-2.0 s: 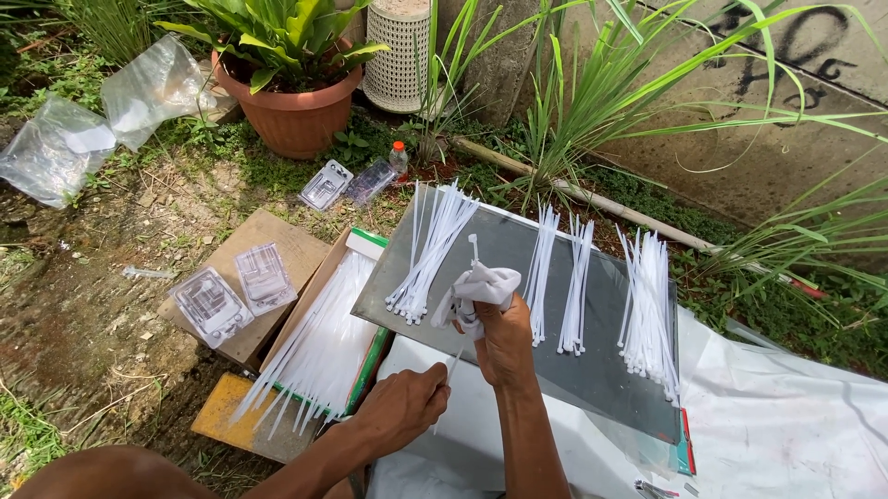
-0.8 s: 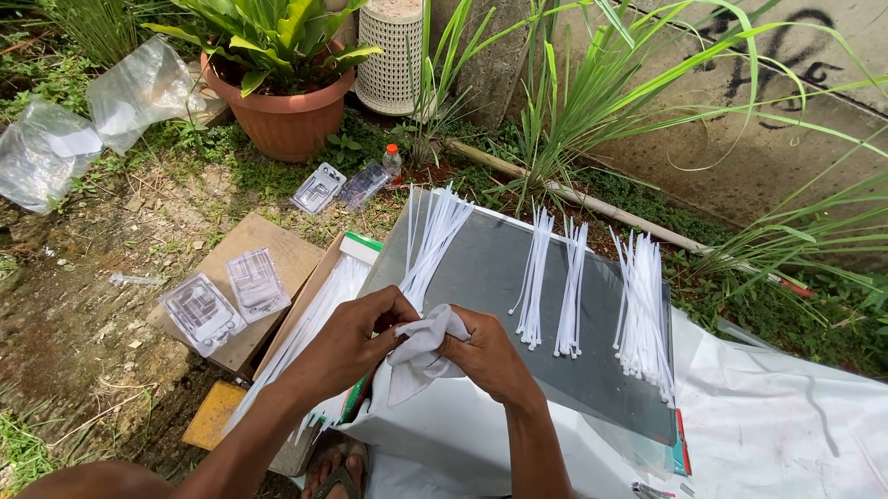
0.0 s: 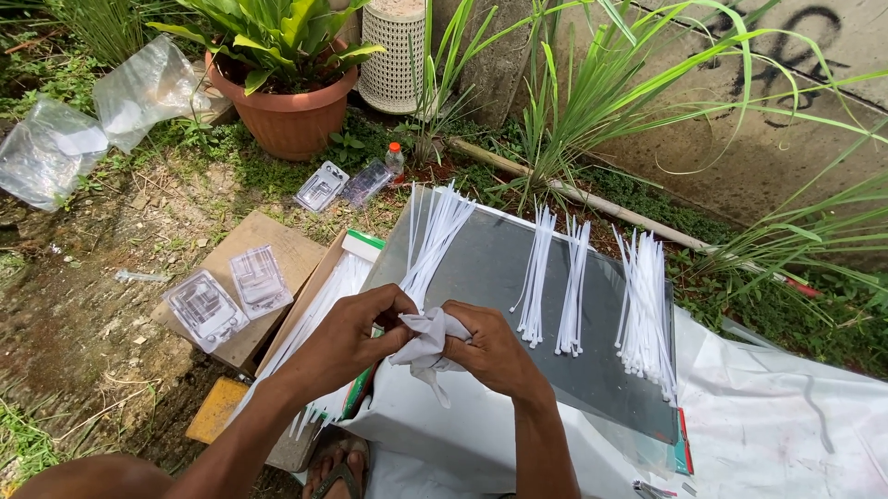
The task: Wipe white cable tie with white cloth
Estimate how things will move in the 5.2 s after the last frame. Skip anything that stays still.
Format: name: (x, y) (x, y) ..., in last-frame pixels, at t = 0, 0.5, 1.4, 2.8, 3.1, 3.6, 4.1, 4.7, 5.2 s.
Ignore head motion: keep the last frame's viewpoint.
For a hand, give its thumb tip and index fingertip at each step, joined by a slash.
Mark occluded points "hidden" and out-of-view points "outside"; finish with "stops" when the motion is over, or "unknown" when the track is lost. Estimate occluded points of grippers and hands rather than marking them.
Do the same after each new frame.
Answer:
white cloth: (429, 342) (545, 311) (487, 291) (435, 306) (424, 312) (412, 311) (610, 259) (407, 315) (569, 265)
white cable tie: (433, 377) (414, 248) (505, 278) (497, 254) (535, 231) (507, 218) (505, 300) (429, 232) (487, 291)
left hand: (411, 330)/(414, 319) (271, 242)/(272, 234) (431, 359)/(424, 367) (424, 335)/(420, 343) (412, 325)/(426, 312) (406, 325)/(416, 331) (387, 334)/(386, 332) (410, 332)/(403, 328) (388, 328)/(386, 321)
right hand: (427, 337)/(427, 340) (550, 303)/(542, 294) (499, 283)/(492, 267) (448, 302)/(432, 300) (431, 313)/(420, 308) (417, 312)/(405, 301) (637, 255)/(631, 245) (412, 307)/(406, 298) (582, 267)/(590, 249)

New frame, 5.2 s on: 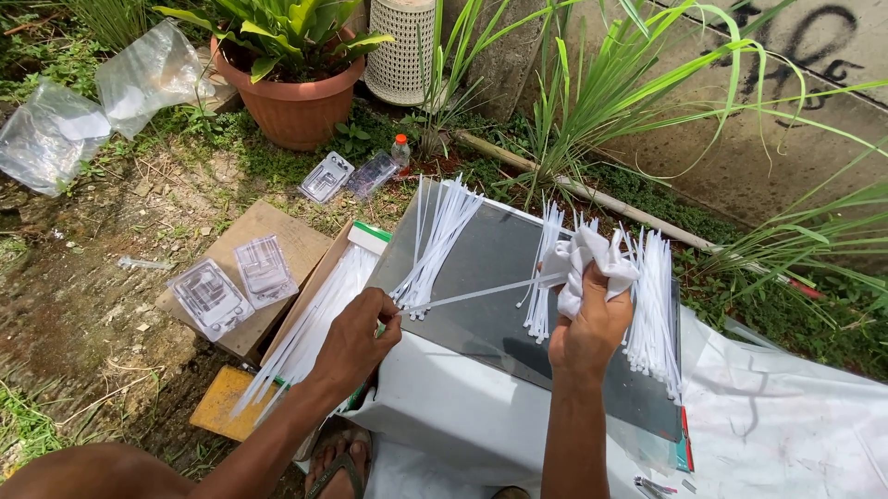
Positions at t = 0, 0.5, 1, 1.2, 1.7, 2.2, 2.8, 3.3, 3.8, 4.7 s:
white cloth: (586, 266) (596, 272) (534, 275) (473, 298) (458, 313) (458, 313) (495, 301) (495, 301) (473, 316) (471, 324)
white cable tie: (499, 288) (395, 233) (417, 232) (416, 231) (416, 230) (417, 228) hidden hidden hidden hidden
left hand: (396, 320)/(395, 313) (375, 271)/(371, 270) (404, 277)/(398, 280) (405, 283)/(397, 284) (404, 301)/(414, 283) (413, 303)/(418, 286) (449, 251)/(440, 225) (433, 246)/(435, 232) (316, 274)/(317, 268) (289, 331)/(289, 332)
right hand: (598, 269)/(607, 251) (609, 266)/(618, 255) (537, 272)/(536, 267) (477, 314)/(477, 297) (465, 333)/(462, 306) (465, 331)/(462, 306) (413, 296)/(439, 265) (433, 283)/(440, 261) (460, 307)/(478, 285) (453, 327)/(465, 305)

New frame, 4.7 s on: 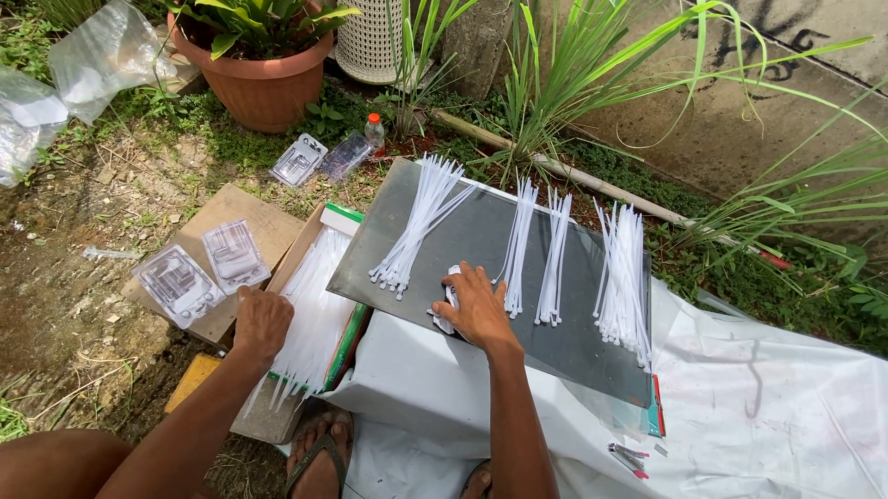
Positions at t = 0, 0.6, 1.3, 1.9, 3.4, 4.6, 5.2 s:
white cloth: (450, 301) (462, 297) (484, 302) (493, 238) (383, 290) (420, 302) (455, 302)
white cable tie: hidden (268, 312) (302, 243) (411, 308) (409, 327) (460, 323) (482, 298)
left hand: (268, 320)/(268, 321) (274, 309)/(266, 313) (298, 255)/(291, 264) (409, 311)/(409, 310) (409, 342)/(419, 359) (405, 290)/(412, 285) (379, 269)/(378, 274)
right hand: (432, 306)/(444, 283) (458, 299)/(460, 281) (487, 296)/(489, 294) (539, 233)/(527, 229) (407, 304)/(394, 260) (418, 292)/(428, 300) (461, 294)/(472, 303)

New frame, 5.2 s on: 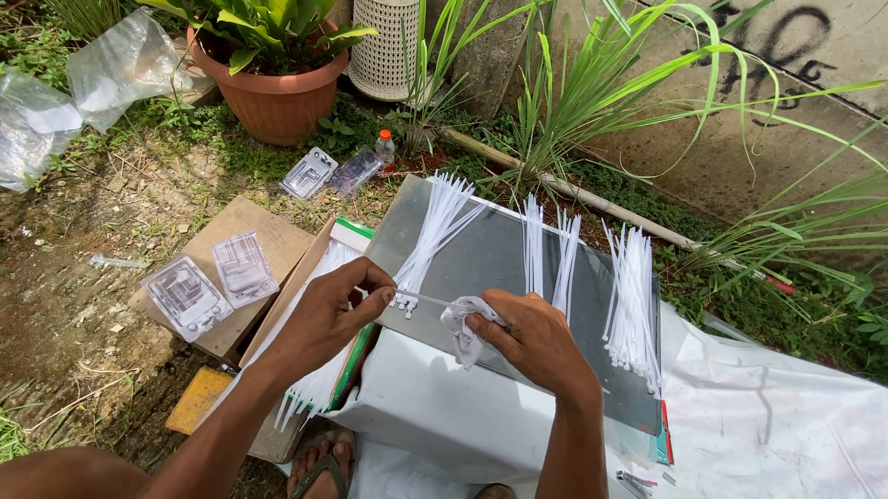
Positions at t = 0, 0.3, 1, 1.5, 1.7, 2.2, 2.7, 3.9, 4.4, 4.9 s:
white cloth: (468, 326) (570, 273) (416, 299) (414, 303) (441, 282) (407, 299) (460, 271) (413, 291) (425, 287) (611, 242)
white cable tie: (493, 322) (391, 185) (539, 248) (519, 240) (489, 255) (501, 231) (519, 247) (492, 225) (483, 236) (490, 274)
left hand: (391, 290)/(389, 295) (268, 235)/(264, 234) (413, 321)/(412, 325) (411, 318)/(409, 329) (419, 330)/(421, 340) (408, 328)/(416, 333) (426, 345)/(420, 358) (405, 324)/(401, 330) (410, 329)/(406, 327) (380, 327)/(376, 324)
right hand: (471, 317)/(482, 326) (587, 271)/(578, 265) (420, 304)/(422, 299) (419, 304)/(416, 307) (457, 282)/(452, 281) (416, 303)/(419, 302) (471, 273)/(470, 263) (420, 294)/(422, 295) (437, 289)/(434, 287) (630, 244)/(629, 232)

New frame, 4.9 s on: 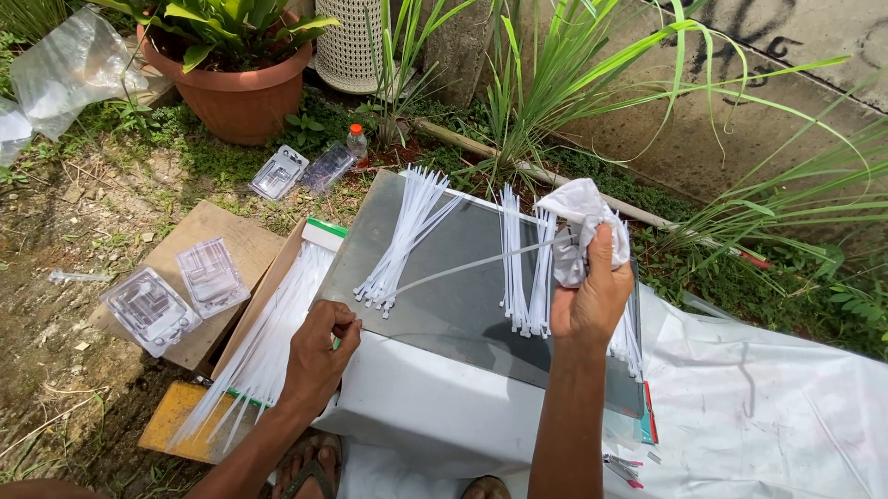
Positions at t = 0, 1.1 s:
white cloth: (584, 227) (424, 307)
white cable tie: (465, 266) (392, 241)
left hand: (355, 326)/(351, 323) (370, 297)/(363, 274)
right hand: (602, 229)/(602, 216) (431, 310)/(438, 316)

